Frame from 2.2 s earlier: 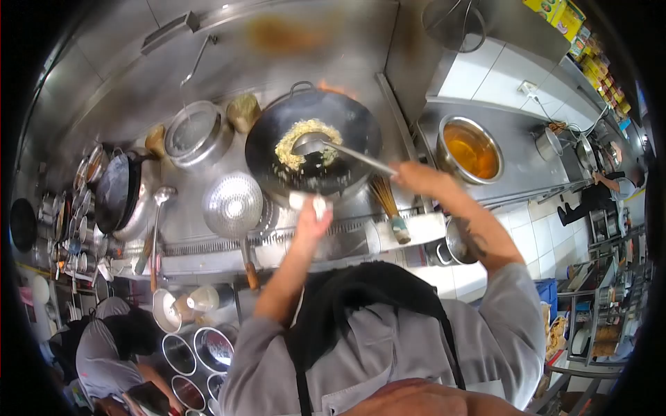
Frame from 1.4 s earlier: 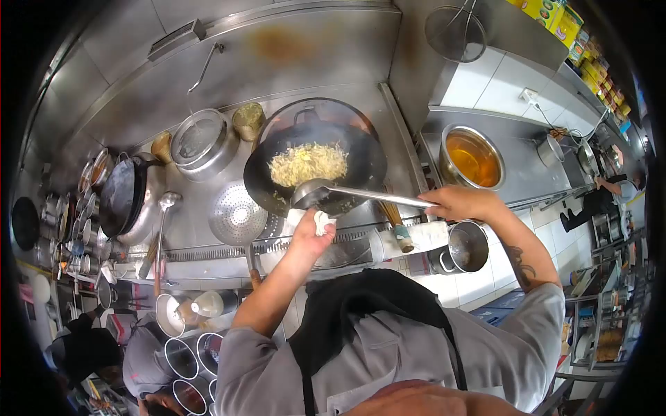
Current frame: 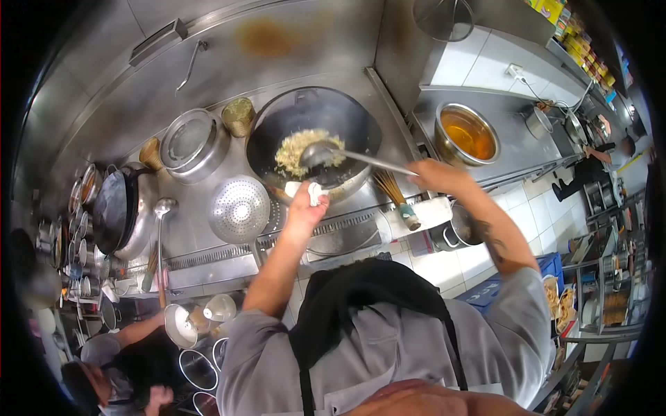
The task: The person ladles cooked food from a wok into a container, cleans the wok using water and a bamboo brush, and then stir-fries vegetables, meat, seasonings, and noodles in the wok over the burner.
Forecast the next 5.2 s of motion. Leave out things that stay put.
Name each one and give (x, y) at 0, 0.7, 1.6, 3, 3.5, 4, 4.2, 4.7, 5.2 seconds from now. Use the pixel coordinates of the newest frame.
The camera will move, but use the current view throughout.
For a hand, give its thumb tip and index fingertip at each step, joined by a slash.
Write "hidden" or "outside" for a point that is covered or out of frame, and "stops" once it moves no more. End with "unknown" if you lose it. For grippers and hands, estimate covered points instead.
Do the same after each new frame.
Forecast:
black wok: (313, 140) (311, 126) (400, 149) (502, 385) (506, 367) (511, 343) (508, 335) (516, 348) (511, 335)
steel ladle with wooden handle: (369, 160) (393, 131) (451, 211) outside outside outside outside (465, 390) (514, 396)
small white cloth: (307, 191) (305, 214) (344, 221) (481, 351) (485, 333) (486, 314) (479, 306) (483, 335) (490, 325)
egg fried rice: (309, 151) (305, 96) (407, 143) outside outside outside stops
left hand: (317, 190)/(317, 188) (316, 208)/(316, 207) (355, 219)/(358, 218) (481, 356)/(480, 357) (484, 337)/(482, 341) (488, 318)/(486, 323) (484, 309)/(480, 316) (487, 338)/(485, 341) (482, 324)/(481, 328)
right hand: (412, 183)/(411, 177) (397, 168)/(403, 158) (465, 236)/(450, 227) outside outside outside outside (422, 405)/(434, 408) (472, 415)/(482, 414)

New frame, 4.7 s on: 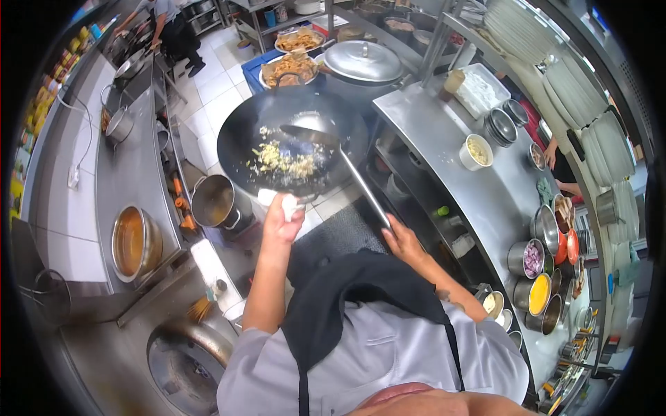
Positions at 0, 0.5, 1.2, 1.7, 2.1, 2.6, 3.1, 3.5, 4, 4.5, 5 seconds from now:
black wok: (292, 144) (291, 145) (310, 171) (294, 178) (279, 180) (268, 180) (266, 181) (238, 214) (210, 278) (205, 295) (202, 294)
steel ladle with wooden handle: (360, 184) (350, 126) (344, 189) (493, 183) (495, 193) (495, 187) (474, 172) (380, 125) (272, 138) (245, 230) (224, 234)
small white cloth: (281, 202) (279, 180) (296, 224) (278, 229) (267, 232) (250, 232) (264, 244) (297, 272) (289, 288) (263, 287) (255, 289)
left hand: (285, 193)/(288, 196) (280, 191)/(284, 192) (301, 214)/(305, 215) (282, 221)/(286, 225) (268, 223)/(273, 223) (253, 225)/(257, 227) (264, 236)/(271, 237) (292, 267)/(298, 264) (281, 284)/(281, 282) (254, 285)/(254, 283) (247, 288)/(249, 284)
right hand: (385, 233)/(388, 215) (380, 185)/(380, 164) (362, 200)/(356, 203) (487, 198)/(486, 197) (489, 206)/(491, 205) (484, 212)/(495, 205) (468, 196)/(467, 186) (399, 150)/(388, 143) (316, 149)/(292, 147) (289, 214)/(284, 215) (260, 216)/(255, 219)

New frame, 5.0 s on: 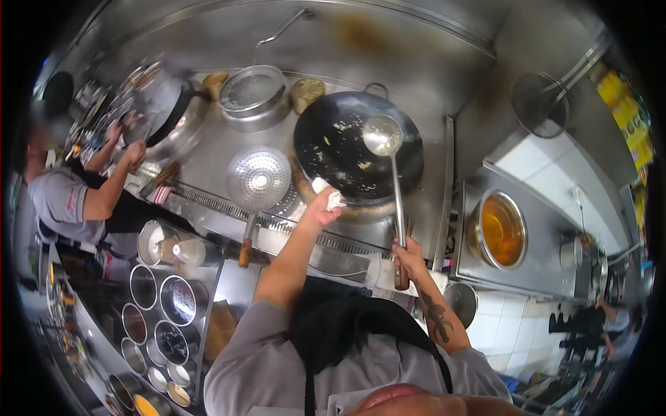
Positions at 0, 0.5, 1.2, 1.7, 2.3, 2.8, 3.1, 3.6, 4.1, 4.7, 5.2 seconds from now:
black wok: (358, 148) (365, 156) stops
steel ladle with wooden handle: (398, 198) (337, 107) (314, 88) (298, 91) (267, 105) (344, 133) (382, 147) (418, 130) (379, 123) (279, 99) (274, 102)
small white cloth: (328, 193) (301, 241) (279, 243) (290, 239) (293, 241) (288, 245) stops
left hand: (335, 187)/(337, 191) (311, 237)/(310, 240) (282, 252)/(279, 235) (289, 252)/(279, 231) (294, 257)/(282, 231) (352, 212)/(349, 202) (363, 209)/(357, 211) (363, 209)/(358, 209) (360, 211)/(355, 211) (268, 235)/(262, 222) (264, 226)/(260, 215)
right hand: (394, 245)/(395, 239) (343, 129)/(343, 130) (325, 105)/(326, 106) (301, 113)/(303, 115) (279, 106)/(270, 110) (367, 147)/(353, 148) (389, 170)/(388, 169) (418, 173)/(422, 160) (381, 161)/(380, 156) (281, 118)/(283, 121) (291, 99)/(284, 102)

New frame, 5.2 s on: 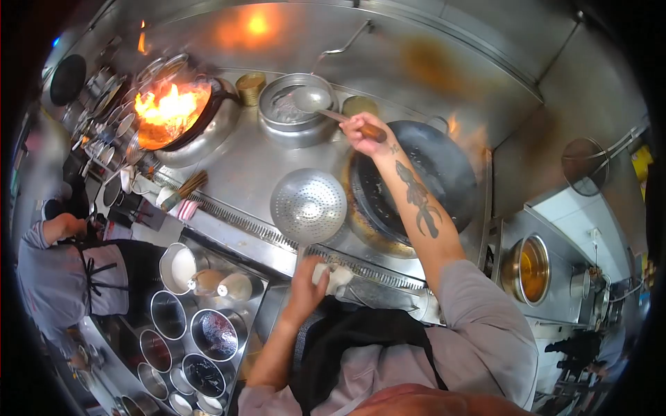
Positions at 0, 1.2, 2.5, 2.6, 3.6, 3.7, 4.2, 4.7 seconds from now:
steel ladle with wooden handle: (338, 116) (502, 227) (396, 221) (388, 212) (374, 229) (375, 230) (378, 232) (378, 223)
bamboo wok brush: (447, 291) (447, 291) (494, 274) (473, 281) (436, 197) (422, 212) (423, 211) (427, 205)
left hand: (327, 271)/(324, 260) (429, 168)/(429, 172) (367, 237)/(367, 224) (351, 224)/(355, 212) (351, 244)/(342, 238) (351, 245)/(343, 239) (358, 249)/(352, 243) (336, 247)/(346, 230)
right hand: (360, 117)/(349, 118) (503, 275)/(498, 257) (481, 290)/(480, 286) (466, 295)/(459, 294) (443, 213)/(448, 208) (437, 222)/(441, 217) (441, 217)/(444, 214) (442, 217)/(446, 212)

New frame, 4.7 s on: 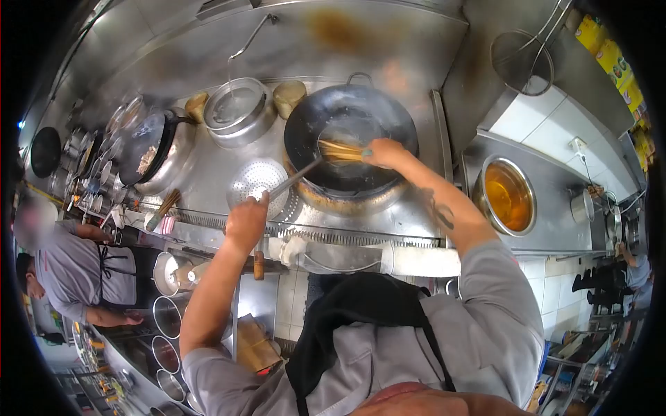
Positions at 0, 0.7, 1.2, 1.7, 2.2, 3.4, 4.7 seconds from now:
steel ladle with wooden handle: (291, 180) (291, 177) (297, 178) (286, 169) (287, 165) (299, 190) (308, 196)
bamboo wok brush: (348, 152) (354, 148) (356, 148) (366, 152) (345, 147) (360, 122) (415, 131)
left hand: (257, 211)/(264, 194) (256, 215)/(263, 193) (265, 218)/(270, 199) (253, 185)/(254, 183) (259, 177)/(257, 176) (271, 226)/(262, 225) (311, 243)/(305, 245)
right hand: (370, 160)/(376, 155) (364, 152)/(373, 153) (363, 152)/(375, 150) (379, 154)/(385, 148) (363, 162)/(370, 154) (376, 138)/(382, 131) (429, 146)/(435, 139)

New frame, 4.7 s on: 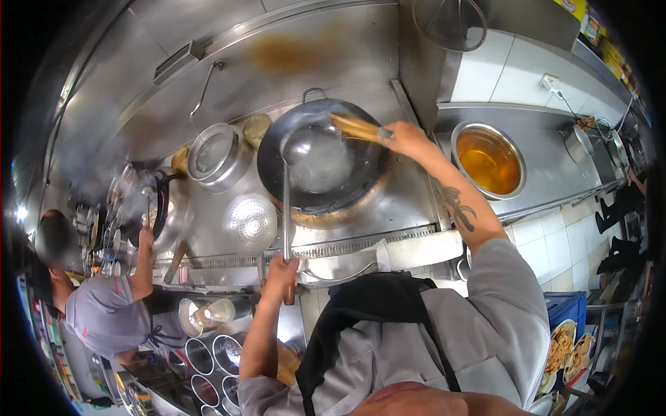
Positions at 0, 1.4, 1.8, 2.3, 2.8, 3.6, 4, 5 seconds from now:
steel ladle with wooden handle: (287, 218) (429, 206) stops
bamboo wok brush: (363, 129) (372, 136) (296, 167) (304, 189) (346, 144) (308, 151) (338, 144) (315, 172)
left hand: (297, 261)/(293, 264) (349, 202)/(346, 196) (324, 232)/(322, 227) (308, 340)/(303, 341) (296, 330)/(290, 328) (294, 339)/(291, 336) (298, 333)/(293, 329) (294, 331)/(289, 326)
right hand: (381, 139)/(388, 129) (410, 164)/(408, 144) (315, 169)/(318, 160) (313, 182)/(315, 171) (358, 148)/(362, 143) (314, 153)/(318, 152) (349, 151)/(354, 145) (326, 171)/(329, 161)

